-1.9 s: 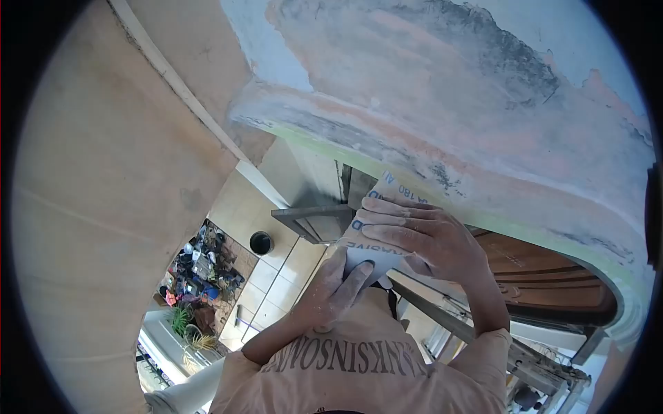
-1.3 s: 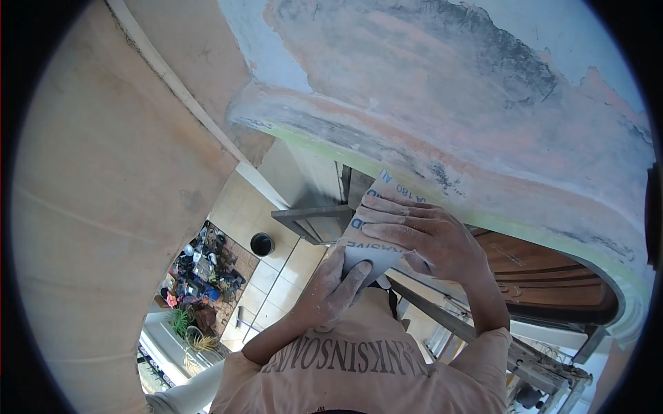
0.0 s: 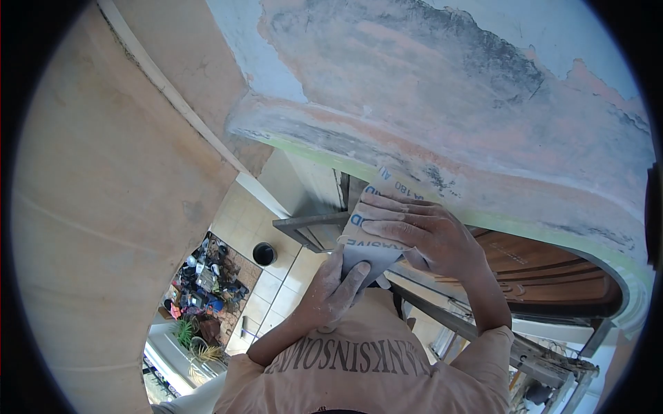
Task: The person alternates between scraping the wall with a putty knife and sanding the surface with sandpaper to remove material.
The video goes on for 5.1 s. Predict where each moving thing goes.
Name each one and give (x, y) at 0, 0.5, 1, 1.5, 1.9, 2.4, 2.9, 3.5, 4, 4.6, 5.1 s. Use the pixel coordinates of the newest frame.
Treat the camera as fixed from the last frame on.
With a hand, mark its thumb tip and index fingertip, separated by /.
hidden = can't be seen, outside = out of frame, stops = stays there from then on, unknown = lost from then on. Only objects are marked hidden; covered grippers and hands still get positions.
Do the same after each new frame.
sheet of sandpaper with blue print: (381, 215) (367, 249) (369, 235) (365, 243) (367, 238) (375, 222) (373, 231) (375, 217) (443, 160) (394, 190) (316, 118)
putty knife with wooden handle: (358, 267) (340, 299) (347, 284) (341, 293) (340, 284) (334, 266) (319, 262) (324, 258) (358, 269) (310, 248) (281, 247)
left hand: (363, 271)/(368, 258) (352, 276)/(359, 257) (359, 273)/(358, 260) (354, 273)/(356, 263) (352, 266)/(351, 245) (343, 269)/(344, 246) (328, 262)/(329, 242) (332, 259)/(332, 240) (363, 274)/(363, 251) (313, 248)/(311, 231) (285, 241)/(283, 236)
right hand: (392, 244)/(372, 224) (366, 278)/(354, 259) (375, 263)/(359, 242) (369, 270)/(352, 250) (371, 265)/(356, 248) (375, 267)/(363, 245) (374, 263)/(358, 244) (375, 255)/(364, 234) (443, 174)/(431, 153) (398, 188)/(390, 175) (324, 114)/(322, 101)

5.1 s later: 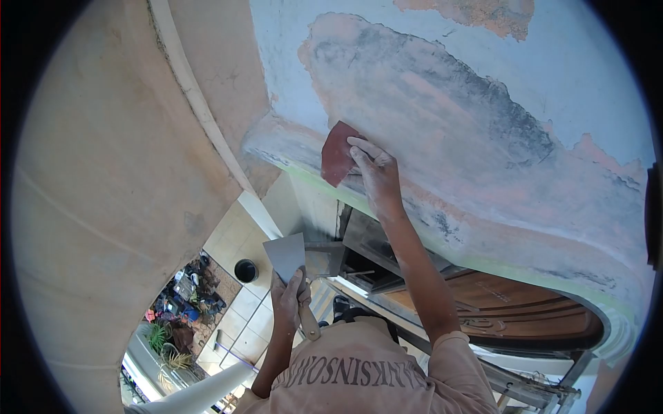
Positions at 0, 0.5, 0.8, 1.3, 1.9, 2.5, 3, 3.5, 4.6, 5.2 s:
sheet of sandpaper with blue print: (340, 153) (304, 150) (310, 137) (315, 150) stops
putty knife with wooden handle: (292, 275) (287, 272) (286, 274) (290, 273) (443, 182) (515, 152) (522, 150) (522, 150) (537, 120) (538, 114)
left hand: (297, 271)/(294, 265) (295, 269)/(289, 264) (295, 271)/(289, 266) (283, 262)/(285, 261) (444, 166)/(442, 153) (508, 98)/(495, 91) (509, 103)/(495, 97) (515, 104)/(502, 99) (522, 61)/(515, 84) (527, 60)/(518, 79)
right hand: (353, 153)/(351, 139) (322, 146)/(321, 133) (329, 140)/(332, 132) (328, 171)/(334, 143) (436, 241)/(444, 203) (506, 193)/(515, 166) (507, 191)/(514, 166) (511, 189)/(524, 163) (531, 163)/(545, 139) (530, 163)/(542, 141)

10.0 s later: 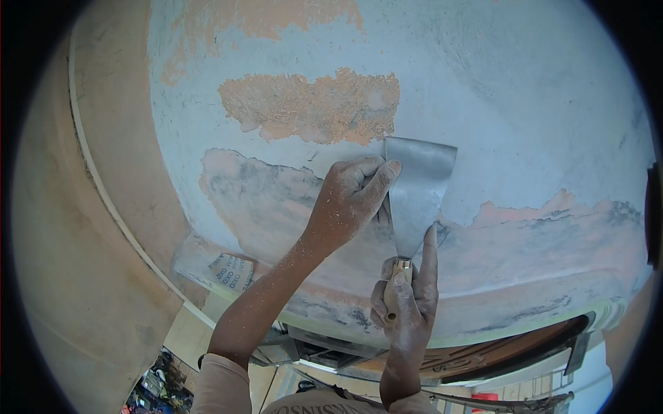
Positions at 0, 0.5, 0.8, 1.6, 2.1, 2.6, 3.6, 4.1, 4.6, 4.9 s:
putty knife with wooden handle: (412, 216) (418, 219) (416, 220) (410, 207) (408, 216) (402, 211) (401, 210) (404, 201) (405, 198) (408, 196)
left hand: (395, 160)/(380, 196) (398, 164)/(381, 203) (398, 168)/(381, 202) (391, 155)/(382, 190) (392, 167)/(385, 198) (384, 160)/(375, 197) (384, 159)/(383, 190) (383, 147)/(373, 186) (385, 144)/(372, 182) (388, 147)/(377, 184)
right hand: (403, 273)/(426, 230) (404, 276)/(437, 234) (403, 277)/(437, 236) (394, 265)/(428, 223) (393, 276)/(427, 232) (391, 271)/(421, 229) (383, 269)/(419, 229) (386, 263)/(423, 221) (391, 258)/(425, 214) (392, 258)/(427, 216)

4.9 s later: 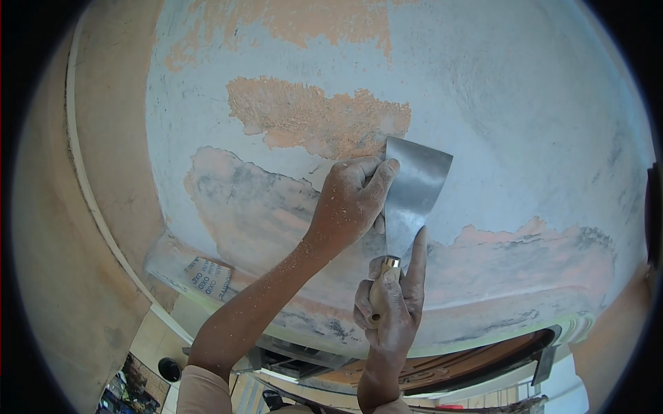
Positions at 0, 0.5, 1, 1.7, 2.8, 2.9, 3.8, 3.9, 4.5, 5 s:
putty knife with wooden handle: (405, 216) (408, 225) (411, 220) (413, 230) (411, 233) (409, 236) (455, 291) (454, 294) (433, 294) (422, 287)
left hand: (392, 169)/(377, 203) (396, 173)/(382, 211) (400, 171)/(386, 209) (402, 178)/(386, 216) (397, 181)/(385, 219) (398, 186)/(385, 222) (373, 290)/(392, 268) (370, 248)/(386, 220) (248, 334)/(247, 321) (140, 396)/(129, 395)
right hand: (389, 272)/(417, 235) (393, 280)/(421, 242) (394, 274)/(423, 237) (401, 283)/(426, 244) (397, 286)/(422, 248) (397, 289)/(422, 248) (429, 328)/(456, 301) (428, 330)/(456, 305) (406, 327)/(437, 302) (396, 326)/(422, 304)

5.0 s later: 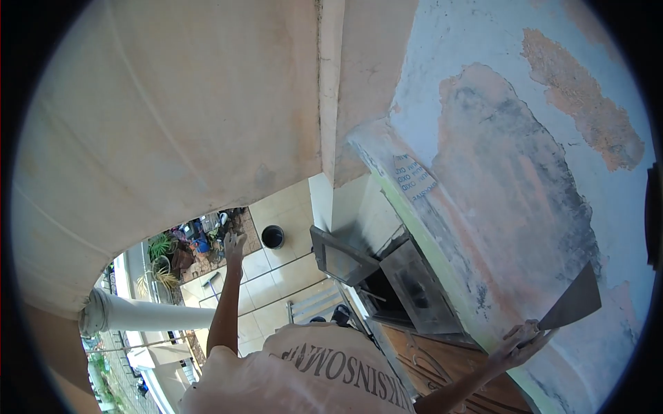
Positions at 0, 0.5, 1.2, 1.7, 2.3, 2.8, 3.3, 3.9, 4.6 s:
putty knife with wooden handle: (567, 310) (564, 305) (558, 292) (556, 294) (554, 293) (540, 291) (531, 284) (538, 284) (437, 299)
left hand: (243, 237)/(230, 231) (312, 237)/(313, 238) (469, 277)/(477, 262) (463, 293)/(476, 272) (478, 276)/(489, 267) (481, 271)/(497, 260) (481, 268)/(490, 252) (479, 267)/(478, 256) (476, 272)/(467, 257)
right hand: (527, 329)/(555, 326) (528, 329)/(557, 322) (526, 323)/(550, 311) (526, 322)/(548, 309) (523, 323)/(545, 311) (514, 321)/(533, 309) (510, 317)/(528, 303) (511, 319)/(528, 307) (414, 334)/(428, 316)

